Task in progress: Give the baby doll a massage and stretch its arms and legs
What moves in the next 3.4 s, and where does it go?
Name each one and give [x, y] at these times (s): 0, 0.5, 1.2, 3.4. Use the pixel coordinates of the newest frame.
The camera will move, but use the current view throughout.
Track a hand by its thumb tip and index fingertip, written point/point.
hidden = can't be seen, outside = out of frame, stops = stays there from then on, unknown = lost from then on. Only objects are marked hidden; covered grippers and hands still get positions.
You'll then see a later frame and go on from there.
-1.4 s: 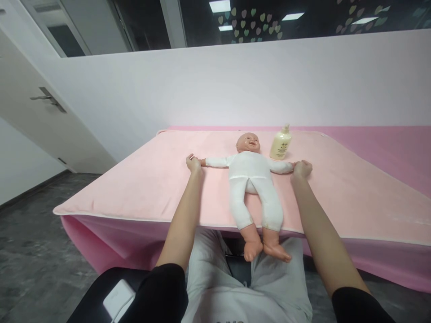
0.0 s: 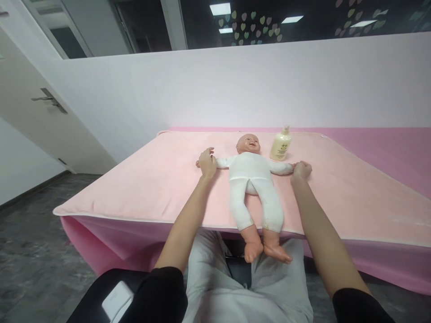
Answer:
left hand: [211, 158]/[214, 149] [233, 164]/[241, 160] [234, 164]/[240, 163] [224, 159]/[227, 158]
right hand: [296, 161]/[300, 158] [295, 167]/[300, 161] [295, 166]/[299, 161] [277, 163]/[281, 160]

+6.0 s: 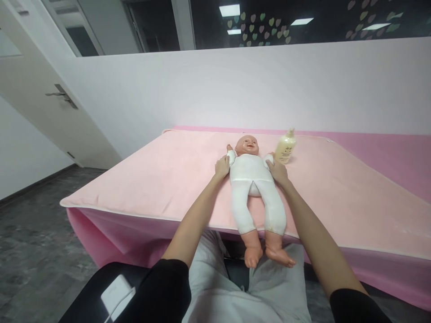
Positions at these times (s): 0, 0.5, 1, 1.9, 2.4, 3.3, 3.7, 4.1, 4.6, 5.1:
left hand: [228, 156]/[231, 159] [233, 160]/[233, 153] [229, 167]/[230, 162] [232, 156]/[230, 164] [229, 165]/[232, 161] [231, 156]/[230, 162] [231, 159]/[231, 161] [230, 165]/[233, 161] [231, 163]/[233, 161] [232, 157]/[231, 163]
right hand: [268, 161]/[268, 162] [268, 164]/[269, 165] [275, 169]/[274, 167] [267, 162]/[268, 164] [272, 167]/[270, 163] [271, 159]/[268, 160] [270, 162]/[270, 160] [271, 167]/[271, 158] [270, 166]/[269, 162] [268, 162]/[268, 163]

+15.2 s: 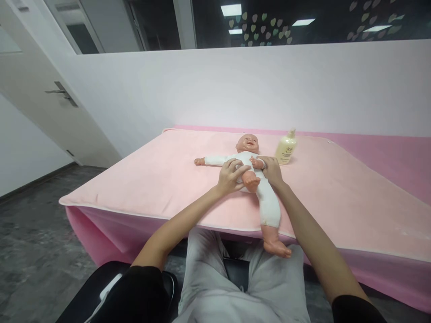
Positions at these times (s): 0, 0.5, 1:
right hand: [262, 166]/[255, 159] [263, 165]/[263, 158] [284, 160]/[285, 158]

